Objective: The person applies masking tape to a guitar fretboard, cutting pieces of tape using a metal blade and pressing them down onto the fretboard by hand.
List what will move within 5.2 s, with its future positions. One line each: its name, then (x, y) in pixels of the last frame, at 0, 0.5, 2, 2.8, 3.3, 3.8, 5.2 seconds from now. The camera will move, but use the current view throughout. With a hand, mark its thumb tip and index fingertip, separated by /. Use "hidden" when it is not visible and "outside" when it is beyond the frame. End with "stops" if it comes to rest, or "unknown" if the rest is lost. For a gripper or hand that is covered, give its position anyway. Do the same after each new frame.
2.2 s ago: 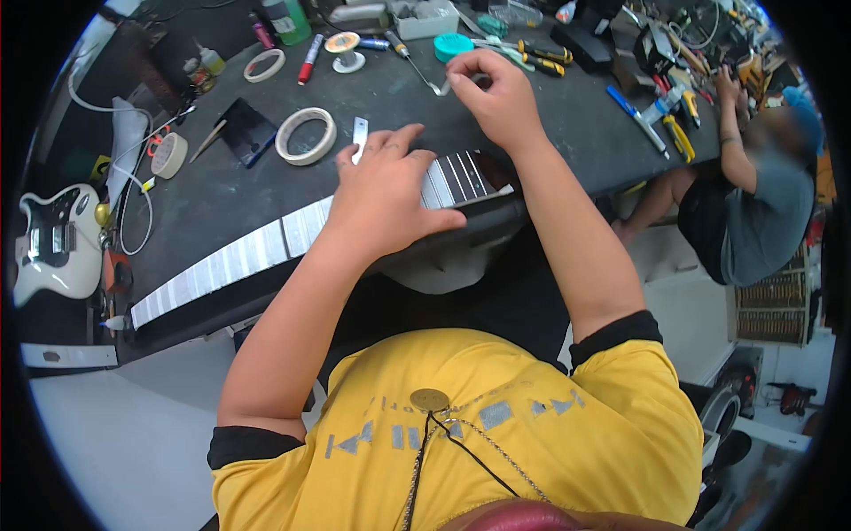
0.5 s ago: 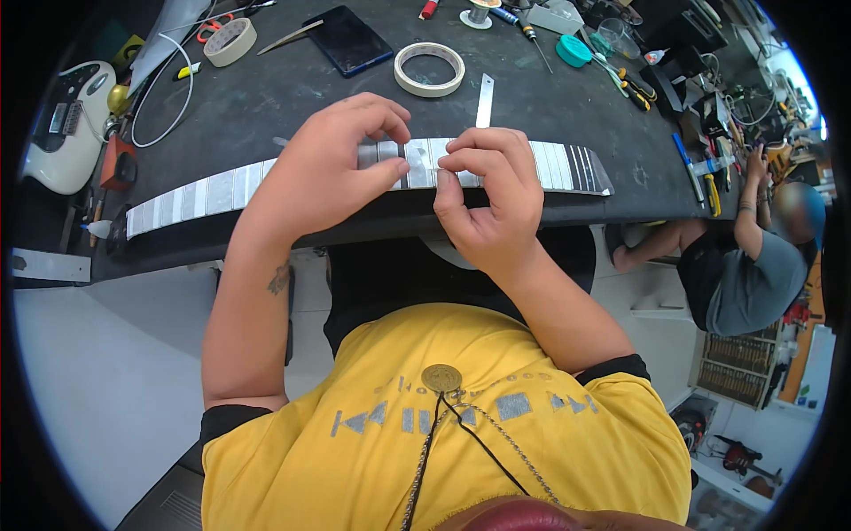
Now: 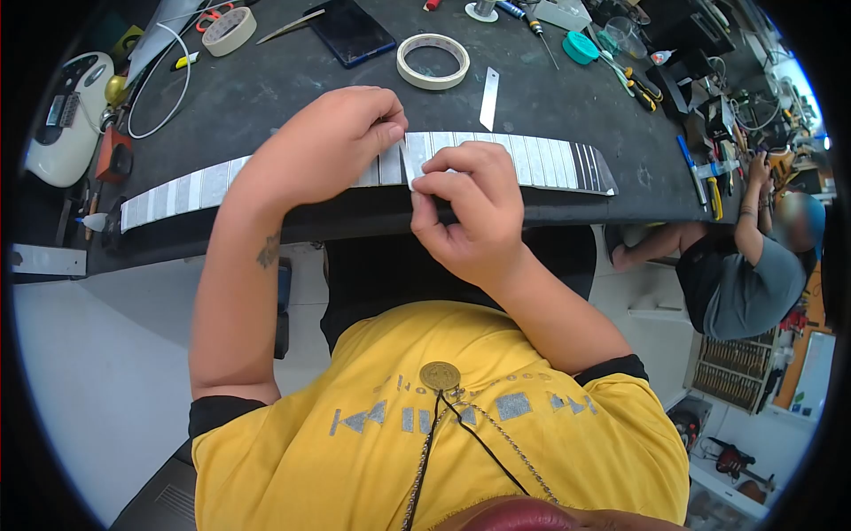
left hand: (393, 129)/(384, 131) (399, 119)/(388, 123) (396, 117)/(395, 111) (389, 133)/(381, 139) (388, 137)/(380, 144) (394, 156)/(385, 141) (398, 136)/(389, 150)
right hand: (423, 192)/(425, 188) (411, 197)/(409, 189) (411, 204)/(409, 190) (415, 202)/(410, 188) (414, 199)/(411, 188) (414, 207)/(408, 192) (410, 208)/(411, 199)

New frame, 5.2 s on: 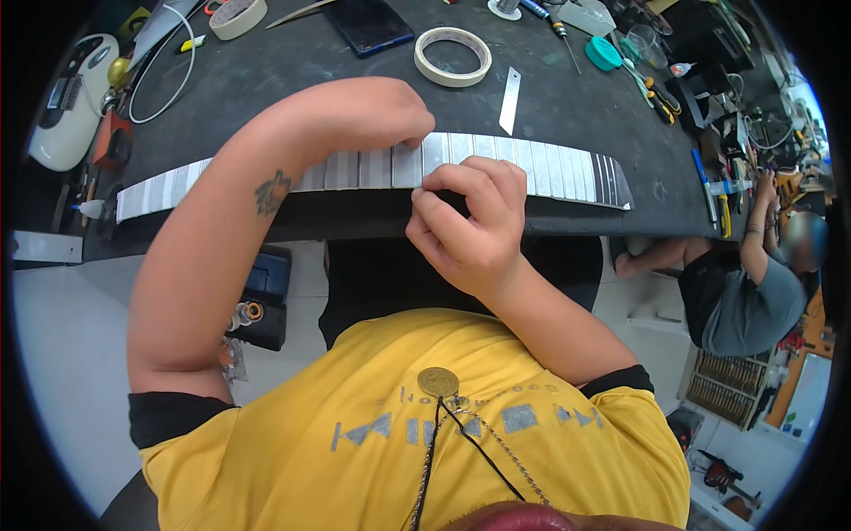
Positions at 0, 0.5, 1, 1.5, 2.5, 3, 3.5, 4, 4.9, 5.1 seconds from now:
narrow masking tape strip: (418, 165) (414, 183) (413, 158) hidden hidden hidden hidden hidden hidden hidden
large masking tape roll: (452, 56) (452, 56) (452, 56) (452, 56) (460, 56) (569, 194) (530, 217) (527, 226) (536, 219) (539, 217)
left hand: (414, 134)/(402, 148) (409, 174)/(403, 143) (401, 186)/(402, 134) (410, 184)/(410, 139) (425, 76)/(447, 55) (546, 235)/(550, 215) (533, 275)/(561, 258) (529, 285)/(544, 261) (536, 276)/(558, 244) (538, 264)/(560, 228)
right hand: (422, 213)/(424, 204) (434, 226)/(436, 217) (435, 237)/(438, 231) (449, 318)/(446, 290) (507, 441)/(505, 417) (600, 254)/(620, 230) (563, 264)/(577, 249) (566, 264)/(581, 257) (574, 236)/(590, 247) (586, 244)/(598, 226)

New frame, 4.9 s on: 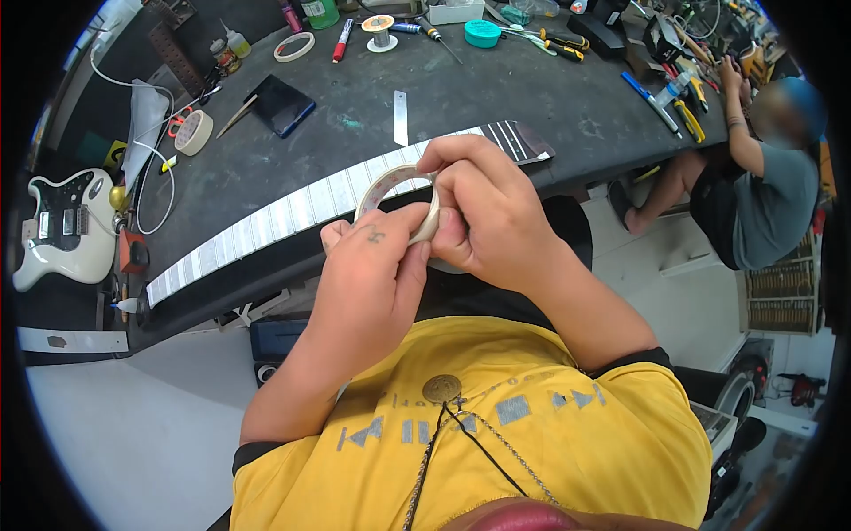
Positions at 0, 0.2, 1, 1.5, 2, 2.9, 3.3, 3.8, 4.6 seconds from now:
large masking tape roll: (398, 203) (396, 200) (382, 175) (367, 151) (374, 171) (350, 125) stops
wide masking tape piece: hidden hidden (437, 204) (420, 203) (476, 174) (557, 136) (497, 134) stops
left hand: (415, 247)/(424, 214) (408, 236)/(417, 201) (389, 209)/(386, 204) (384, 210)/(390, 183) (389, 244)/(406, 219) (528, 114)/(521, 121) (479, 118)/(474, 124) stops
right hand: (437, 202)/(454, 205) (445, 204)/(445, 184) (473, 217)/(482, 210) (426, 217)/(438, 153) (398, 234)/(416, 218) (601, 134)/(550, 122) (515, 164)/(507, 140) (513, 169)/(507, 152) (512, 177)/(508, 162)

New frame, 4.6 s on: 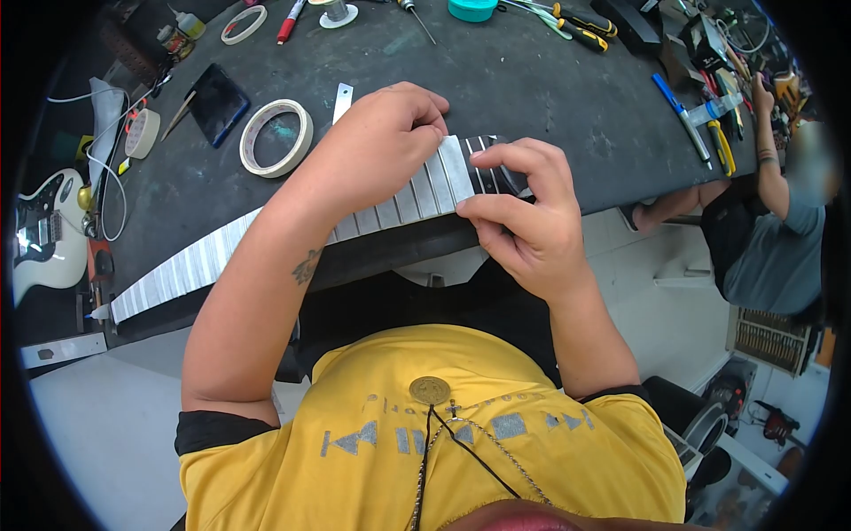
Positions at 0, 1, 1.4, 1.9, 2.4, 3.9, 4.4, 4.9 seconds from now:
left hand: (434, 129)/(430, 134) (431, 131)/(429, 133) (431, 130)/(427, 135) (428, 207)/(444, 175) (437, 234)/(451, 177) (447, 214)/(445, 149) (307, 126)/(301, 116) (336, 97)/(317, 94)
right hand: (477, 221)/(469, 207) (484, 233)/(473, 192) (491, 239)/(473, 187) (534, 222)/(534, 143) (533, 218)/(529, 153) (531, 208)/(526, 157) (532, 206)/(525, 163) (531, 213)/(532, 173)

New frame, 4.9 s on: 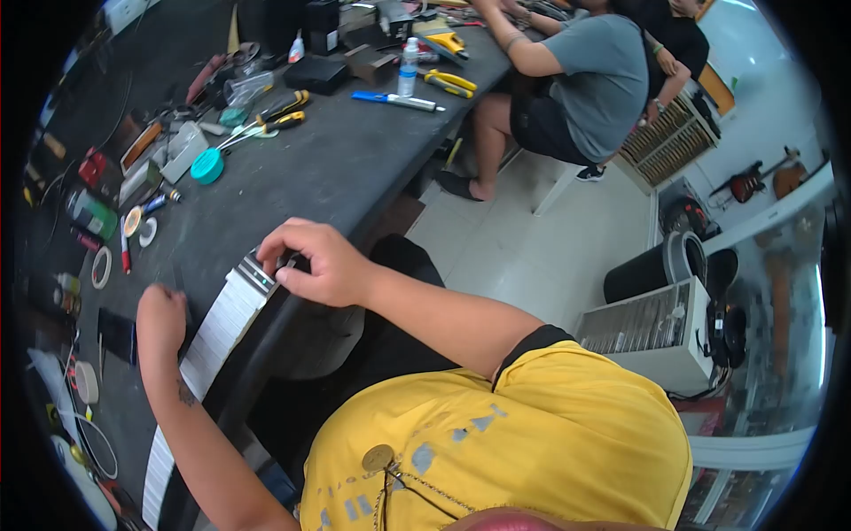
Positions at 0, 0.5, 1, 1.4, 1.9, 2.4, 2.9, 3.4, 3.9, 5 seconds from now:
flat metal blade: (181, 295) (220, 306) (226, 299) (239, 307) (265, 348) (172, 297) stops
narrow masking tape strip: hidden hidden hidden hidden hidden hidden (237, 266) (229, 247) (239, 201) (245, 193)
left hand: (175, 288)/(165, 292) (215, 304)/(215, 298) (225, 302)/(223, 298) (235, 309)/(229, 305) (259, 352)/(259, 345) (244, 304)/(232, 292) (219, 315)/(216, 293) (225, 312)/(226, 294) (233, 296)/(227, 277) (244, 280)/(241, 282)
right hand: (283, 276)/(266, 255) (282, 269)/(264, 254) (281, 269)/(265, 253) (281, 267)/(265, 252) (280, 272)/(264, 254) (274, 295)/(260, 293) (232, 258)/(235, 250) (212, 232)/(218, 228) (235, 183)/(237, 183) (244, 180)/(246, 181)

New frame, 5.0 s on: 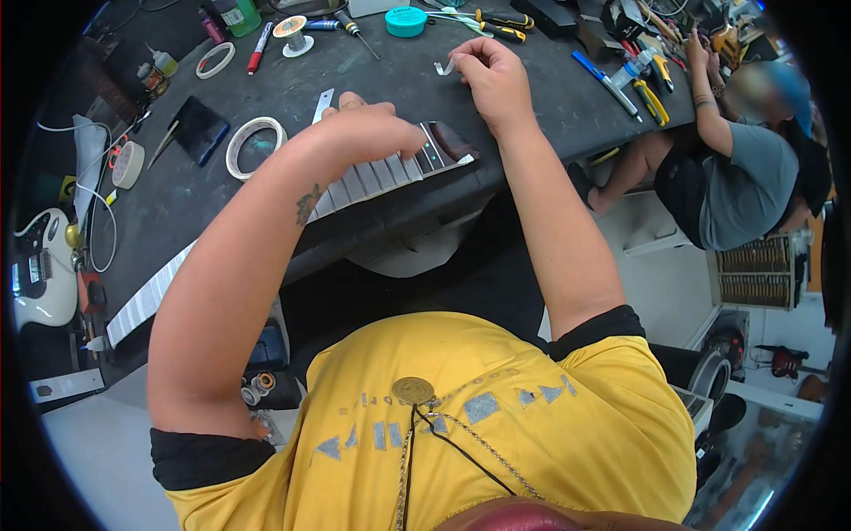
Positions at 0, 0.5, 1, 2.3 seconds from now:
narrow masking tape strip: (444, 68) (444, 68) (445, 67) (492, 97)
left hand: (405, 145)/(389, 146) (407, 166)/(379, 132) (412, 188)/(385, 142) (337, 93)/(340, 91)
right hand: (453, 56)/(451, 58) (455, 57)/(453, 59) (456, 56)/(455, 59) (511, 97)/(511, 95)

